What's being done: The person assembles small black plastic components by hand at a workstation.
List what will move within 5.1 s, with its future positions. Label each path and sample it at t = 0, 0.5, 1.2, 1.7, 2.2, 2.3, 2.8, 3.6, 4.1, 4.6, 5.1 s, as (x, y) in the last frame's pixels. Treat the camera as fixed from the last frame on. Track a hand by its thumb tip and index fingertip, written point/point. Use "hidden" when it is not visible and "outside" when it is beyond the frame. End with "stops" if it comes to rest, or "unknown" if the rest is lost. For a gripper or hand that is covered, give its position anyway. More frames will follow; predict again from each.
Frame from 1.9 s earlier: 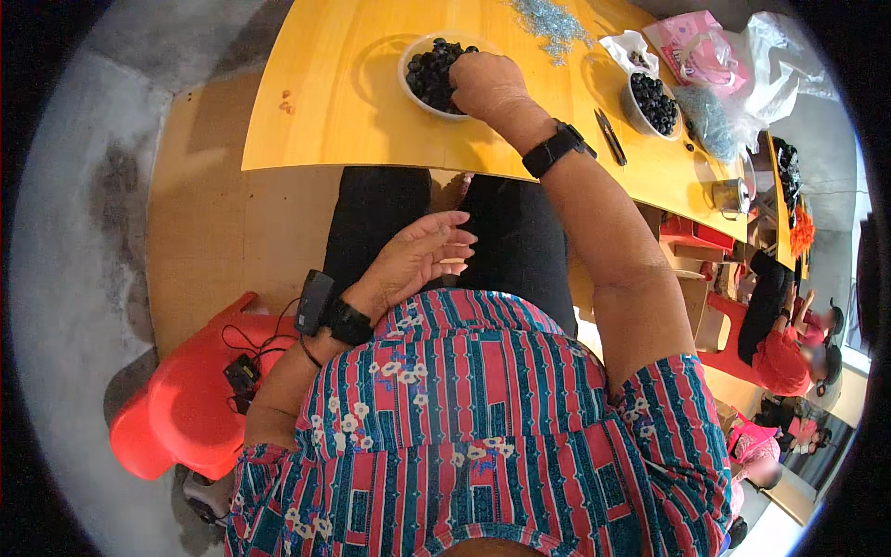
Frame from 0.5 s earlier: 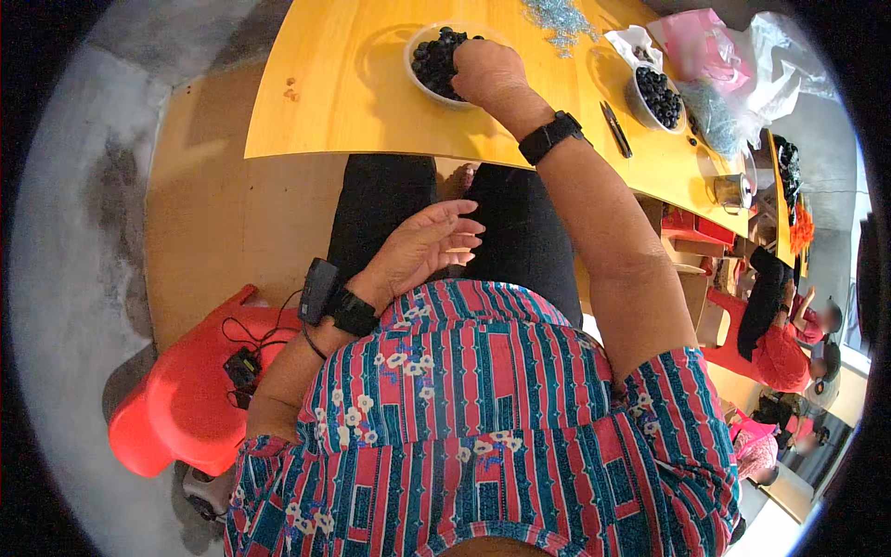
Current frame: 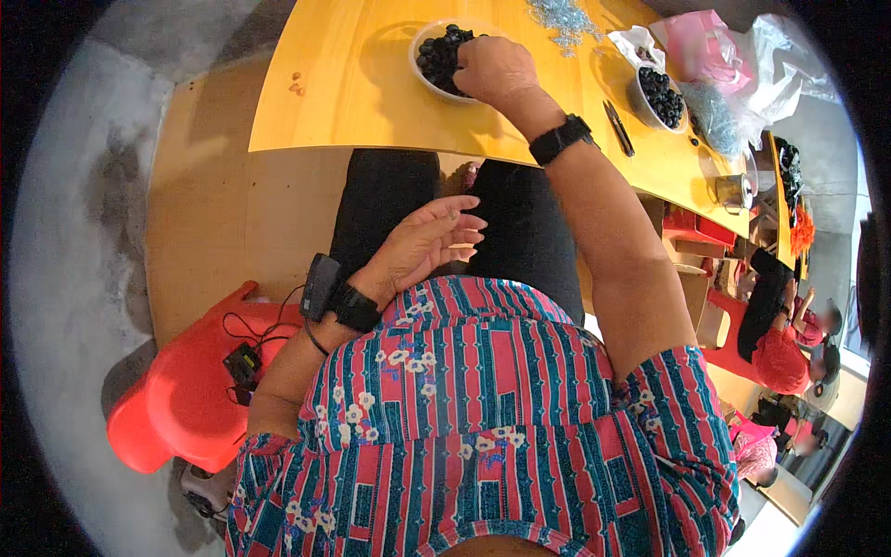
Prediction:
black plastic cap: hidden (472, 158) (469, 176) (466, 182) (459, 191) (457, 191) (447, 215) stops
left hand: (456, 214)/(473, 203) (437, 176)/(451, 158) (453, 181)/(460, 154) (453, 182)/(458, 155) (444, 190)/(459, 167) (441, 188)/(457, 164) (433, 207)/(453, 212) (435, 212)/(452, 218) (431, 208)/(449, 212) stops
right hand: (467, 73)/(471, 66) (477, 169)/(478, 152) (465, 188)/(467, 168) (467, 188)/(462, 169) (455, 202)/(457, 184) (456, 202)/(456, 186) (570, 92)/(571, 83) (569, 84)/(566, 71) (568, 76)/(568, 73) (560, 68)/(560, 67) (538, 74)/(544, 70)

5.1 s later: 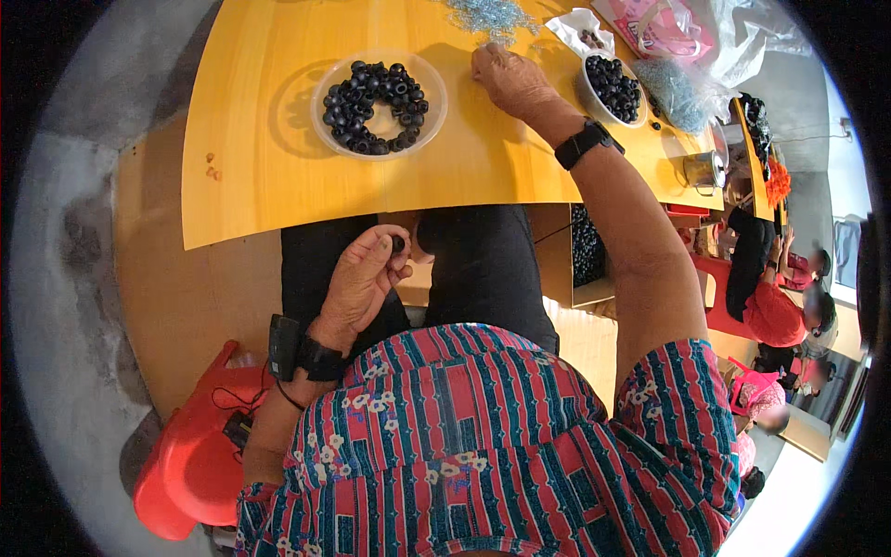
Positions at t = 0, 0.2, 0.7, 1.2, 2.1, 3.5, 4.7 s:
black plastic cap: (397, 244) (396, 238) (396, 223) (395, 217) (400, 211) (403, 210) (418, 238)
small metal spring: hidden hidden (471, 152) (470, 168) (408, 209) hidden hidden
left hand: (383, 237)/(402, 237) (382, 232)/(401, 232) (382, 219)/(401, 216) (381, 215)/(401, 211) (385, 206)/(406, 205) (384, 212)/(403, 218) (407, 241)/(416, 235)
right hand: (478, 73)/(484, 67) (473, 100)/(476, 94) (486, 158)/(478, 154) (483, 174)/(478, 166) (418, 207)/(414, 209) (410, 216)/(405, 205) (421, 96)/(422, 97)

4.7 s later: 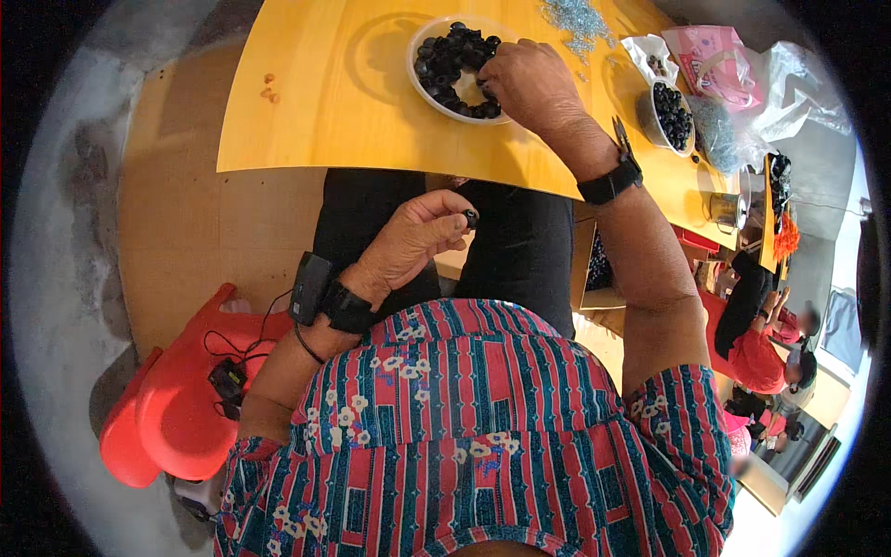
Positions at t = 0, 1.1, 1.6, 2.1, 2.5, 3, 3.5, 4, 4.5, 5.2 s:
black plastic cap: (471, 219) (479, 223) (477, 218) (459, 200) (471, 203) stops
black plastic ring insert: hidden hidden (492, 78) (504, 173) (499, 187) (497, 200) (493, 205) stops
left hand: (460, 220)/(468, 215) (467, 225)/(476, 223) (468, 219)/(477, 216) (446, 203)/(458, 196) (458, 206)/(471, 197) (466, 207)/(475, 197) (475, 218)/(479, 205) stops
right hand: (495, 78)/(494, 79) (482, 90)/(487, 84) (504, 80)/(501, 72) (513, 184)/(507, 167) (507, 195)/(498, 180) (508, 204)/(496, 195) (503, 207)/(493, 201) (501, 210)/(494, 203) stops

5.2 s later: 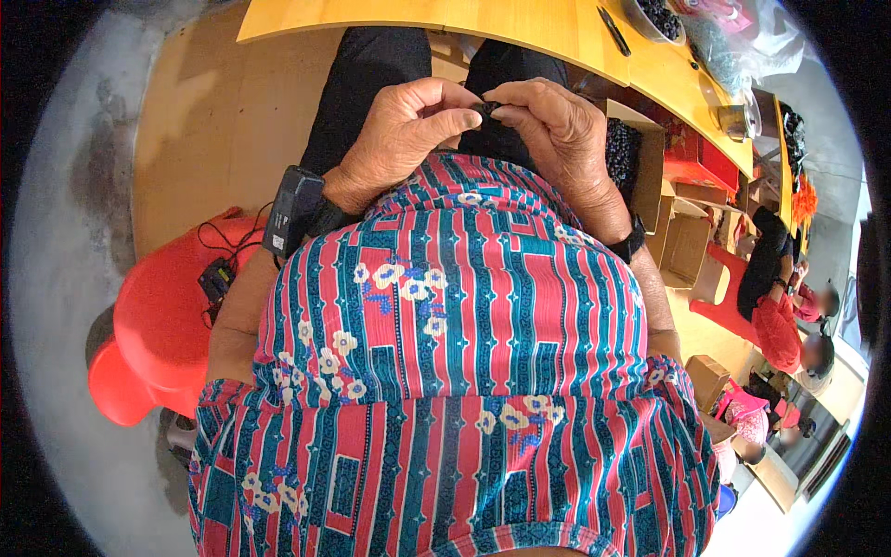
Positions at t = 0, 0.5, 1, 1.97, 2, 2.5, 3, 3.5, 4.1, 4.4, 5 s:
left hand: (476, 118)/(479, 111) (469, 120)/(474, 114) (469, 123)/(474, 117) (466, 118)/(471, 112) (466, 117)/(471, 112) (471, 121)/(476, 112) (474, 120)/(476, 106) (475, 116)/(478, 102) (467, 103)/(475, 97) stops
right hand: (500, 114)/(499, 100) (498, 119)/(496, 106) (498, 123)/(494, 113) (490, 119)/(485, 106) (490, 120)/(485, 106) (496, 107)/(485, 102) (502, 106)/(476, 129) (507, 103)/(489, 127) (510, 90)/(499, 127) (505, 91)/(491, 123) (498, 96)/(484, 127)

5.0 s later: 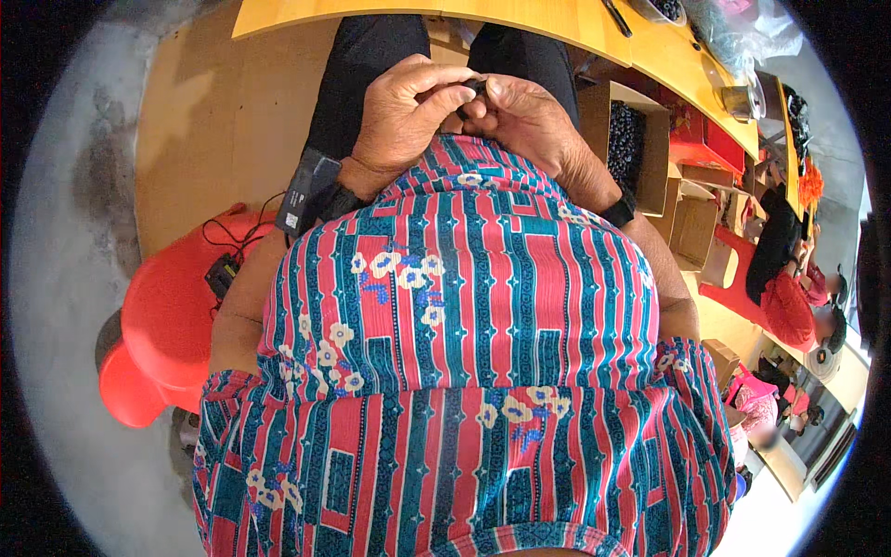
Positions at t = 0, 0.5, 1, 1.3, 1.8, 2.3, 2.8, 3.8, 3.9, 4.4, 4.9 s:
black plastic cap: (472, 88) (471, 90) (474, 91) (527, 49) hidden hidden hidden hidden hidden hidden hidden
black plastic ring insert: (482, 86) (476, 88) (478, 89) (531, 47) hidden hidden hidden hidden hidden hidden hidden
black plastic cap: hidden hidden hidden hidden hidden hidden hidden outside outside (466, 47) (461, 51)
left hand: (466, 94)/(470, 78) (474, 100)/(480, 72) (476, 95)/(483, 81) (447, 100)/(465, 94) (436, 129)/(452, 120) (446, 125)/(465, 119) (444, 126)/(469, 118) (428, 99)/(441, 82) (430, 66)/(439, 41) (464, 61)/(469, 42) (459, 62)/(470, 42)
right hand: (492, 79)/(479, 111) (477, 98)/(471, 80) (474, 97)/(469, 79) (540, 55)/(524, 62) (670, 15)/(676, 22) outside outside outside outside (488, 43)/(470, 61) (477, 49)/(475, 73)

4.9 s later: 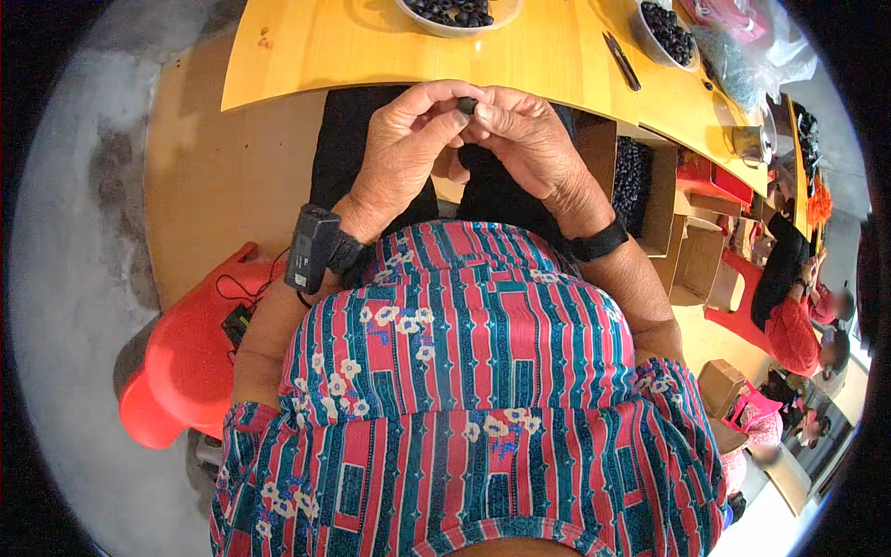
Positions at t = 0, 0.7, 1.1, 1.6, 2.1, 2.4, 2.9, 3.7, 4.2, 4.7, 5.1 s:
black plastic cap: (468, 104) (385, 130) (311, 149) hidden hidden hidden hidden hidden hidden hidden hidden
black plastic cap: hidden hidden hidden hidden hidden hidden (466, 20) (456, 142) (448, 147) (448, 153) (447, 156)
small metal spring: hidden hidden hidden hidden hidden hidden hidden (571, 5) (571, 5) (569, 21) (560, 52)
left hand: (466, 115)/(477, 94) (441, 130)/(449, 109) (435, 148)/(435, 133) (435, 147)/(443, 139) (458, 158)/(463, 149) (454, 164)/(462, 154) (447, 162)/(456, 157) (439, 138)/(468, 134) (437, 139)/(454, 149) (439, 147)/(453, 155) (437, 150)/(448, 150)
right hand: (483, 105)/(481, 127) (487, 96)/(447, 100) (437, 83)/(432, 76) (458, 65)/(446, 61) (513, 15)/(507, 6) (459, 25)/(447, 14) (471, 37)/(459, 18) (461, 158)/(451, 136) (578, 25)/(581, 11) (572, 28)/(577, 29) (560, 60)/(562, 58)

